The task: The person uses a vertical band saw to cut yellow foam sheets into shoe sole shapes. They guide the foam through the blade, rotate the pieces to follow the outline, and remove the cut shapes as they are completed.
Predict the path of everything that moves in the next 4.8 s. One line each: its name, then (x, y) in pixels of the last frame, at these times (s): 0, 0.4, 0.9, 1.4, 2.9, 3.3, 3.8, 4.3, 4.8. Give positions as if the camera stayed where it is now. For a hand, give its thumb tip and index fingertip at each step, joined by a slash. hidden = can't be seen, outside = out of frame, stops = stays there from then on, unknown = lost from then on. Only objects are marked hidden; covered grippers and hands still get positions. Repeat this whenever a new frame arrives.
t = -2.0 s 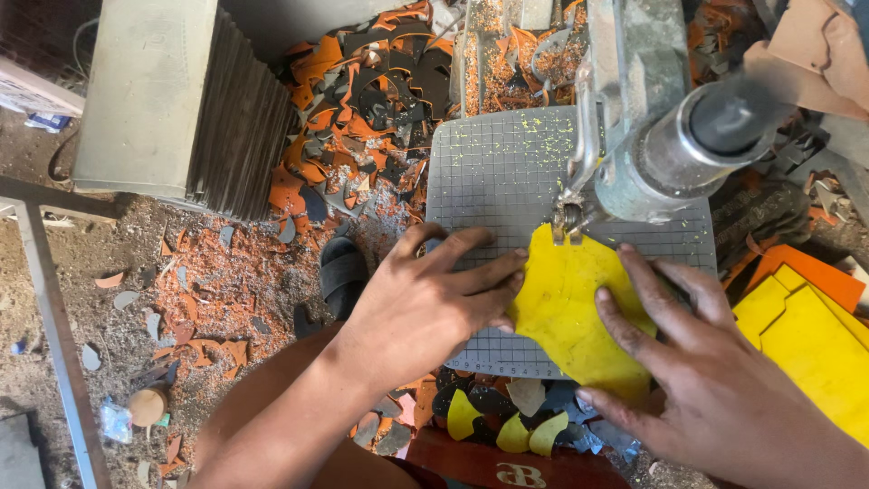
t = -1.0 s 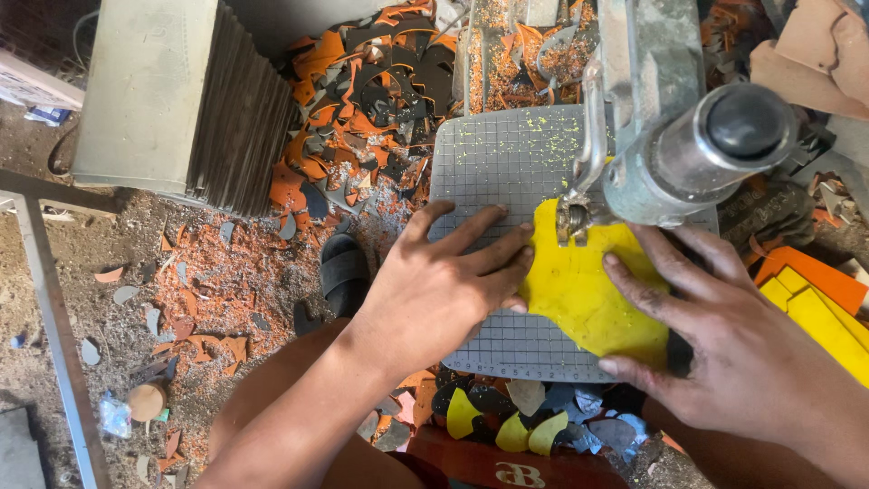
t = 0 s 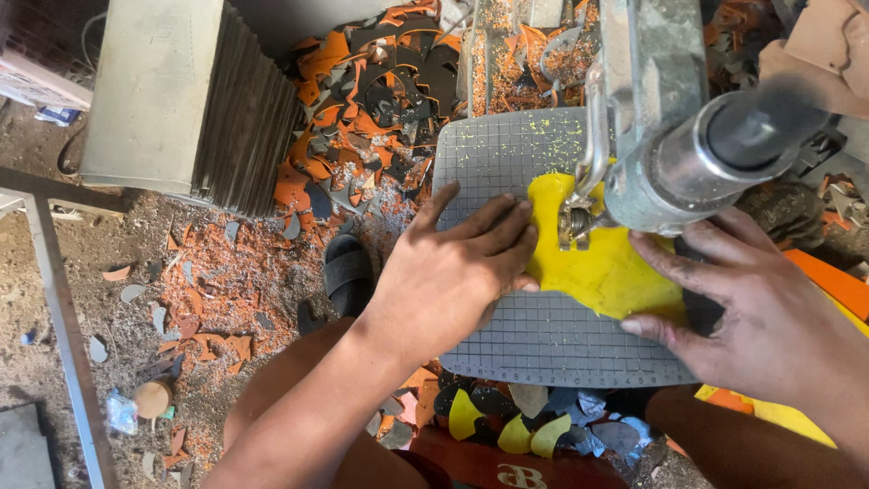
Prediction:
large yellow foam piece: (597, 255) (596, 244) (579, 218) (556, 189) (535, 172) (561, 142) (654, 254) (634, 287) (633, 289)
small yellow foam cutout: hidden hidden hidden hidden hidden (539, 237) (535, 258) (539, 260) (543, 266)
left hand: (530, 286)/(526, 237) (532, 277)/(523, 230) (543, 276)/(525, 232) (550, 270)/(526, 232) (511, 258)/(505, 250) (526, 269)/(519, 253) (525, 298)/(510, 280) (507, 304)/(527, 288) (505, 315)/(527, 295)
right hand: (635, 334)/(630, 244) (642, 315)/(639, 238) (663, 271)/(675, 221) (673, 236)/(670, 216) (653, 174)/(671, 160) (681, 221)/(690, 204) (639, 292)/(652, 209) (588, 352)/(609, 273) (585, 344)/(603, 274)

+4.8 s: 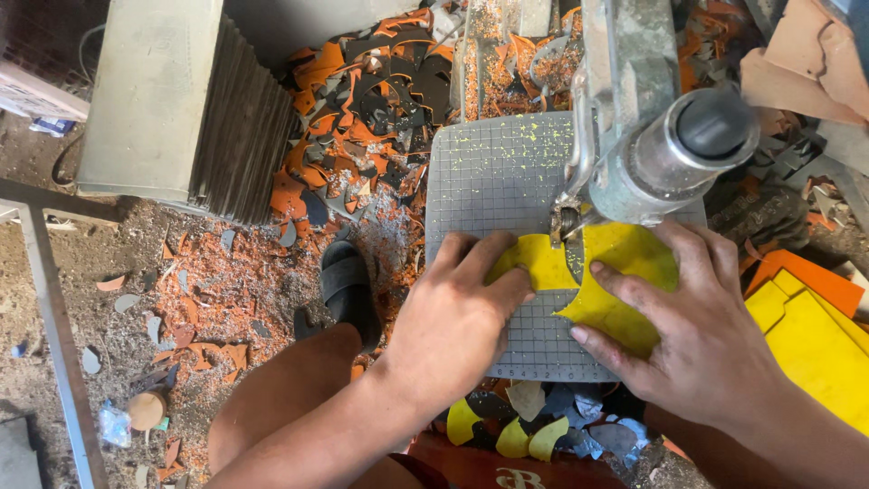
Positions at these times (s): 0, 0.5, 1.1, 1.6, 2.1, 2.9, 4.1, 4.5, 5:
large yellow foam piece: (625, 281) (623, 277) (624, 280) (624, 279) (627, 275) (622, 265) (646, 274) (616, 256) (613, 247)
small yellow foam cutout: (536, 261) (536, 257) (538, 257) (544, 255) (545, 250) (538, 229) (505, 276) (526, 349) (539, 368)
left hand: (500, 309)/(522, 289) (500, 300)/(521, 285) (504, 303)/(521, 283) (505, 303)/(524, 277) (510, 304)/(529, 269) (511, 272)/(526, 258) (501, 316)/(493, 295) (538, 318)/(543, 262) (544, 355)/(550, 296)
right hand: (579, 337)/(596, 268) (579, 337)/(595, 268) (579, 337)/(595, 268) (581, 334)/(598, 265) (583, 317)/(602, 251) (581, 291)/(604, 234) (621, 314)/(618, 238) (591, 302)/(591, 228) (599, 285)/(612, 239)

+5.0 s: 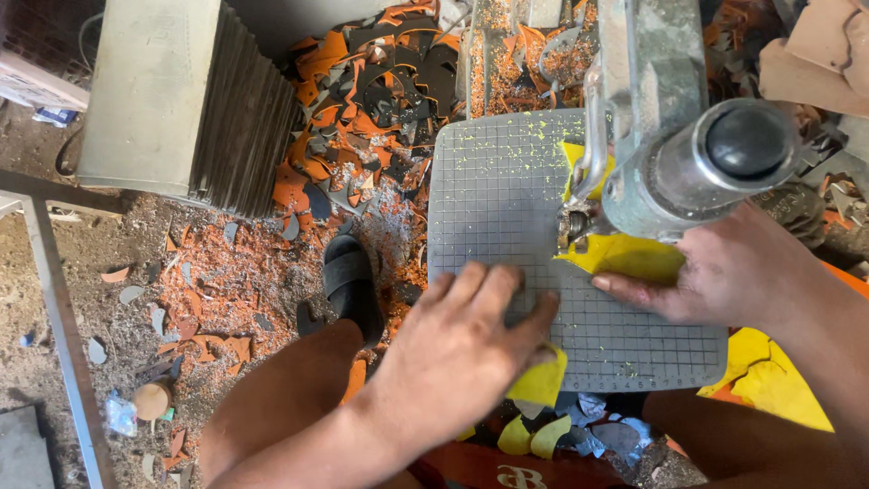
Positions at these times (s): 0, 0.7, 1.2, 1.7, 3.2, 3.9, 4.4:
large yellow foam piece: (618, 251) (617, 255) (621, 265) (621, 269) (614, 269) (609, 291) (586, 307)
small yellow foam cutout: (539, 378) (506, 383) (484, 387) stops
left hand: (545, 365)/(551, 304) (545, 318)/(544, 248) (535, 296)/(539, 237) (537, 304)/(538, 239) (567, 354)/(560, 297) (533, 341)/(531, 292) (501, 314)/(484, 278)
right hand: (602, 290)/(616, 244) (586, 280)/(604, 230) (635, 339)/(610, 229) (644, 337)/(626, 252) (589, 337)/(629, 251) (632, 366)/(624, 282) (675, 355)/(627, 321)

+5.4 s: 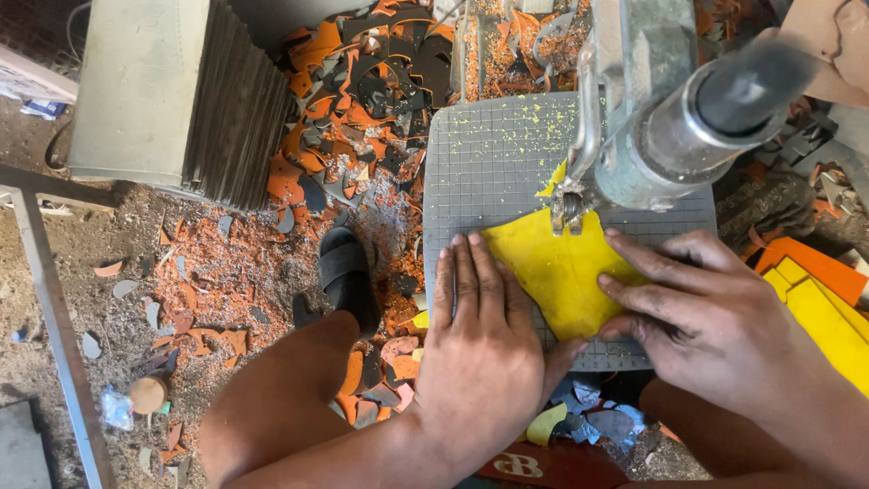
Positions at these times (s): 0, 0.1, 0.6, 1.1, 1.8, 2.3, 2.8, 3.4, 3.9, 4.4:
large yellow foam piece: (563, 268) (560, 265) (558, 245) (552, 224) (554, 195) (554, 195) (569, 196) (588, 219) (585, 225) (597, 220)
left hand: (581, 343)/(496, 260) (580, 341)/(496, 257) (563, 316)/(495, 226) (554, 292)/(499, 195) (542, 257)/(512, 158) (534, 252)/(520, 225) (502, 222)/(540, 186) (519, 198)/(552, 177) (539, 198)/(554, 156) (528, 238)/(519, 225)
right hand: (623, 329)/(606, 288) (623, 327)/(607, 283) (608, 309)/(599, 266) (594, 288)/(598, 247) (577, 265)/(590, 232) (618, 273)/(606, 241) (596, 262)/(610, 237) (647, 243)/(630, 236) (605, 245)/(586, 207) (604, 252)/(594, 212)

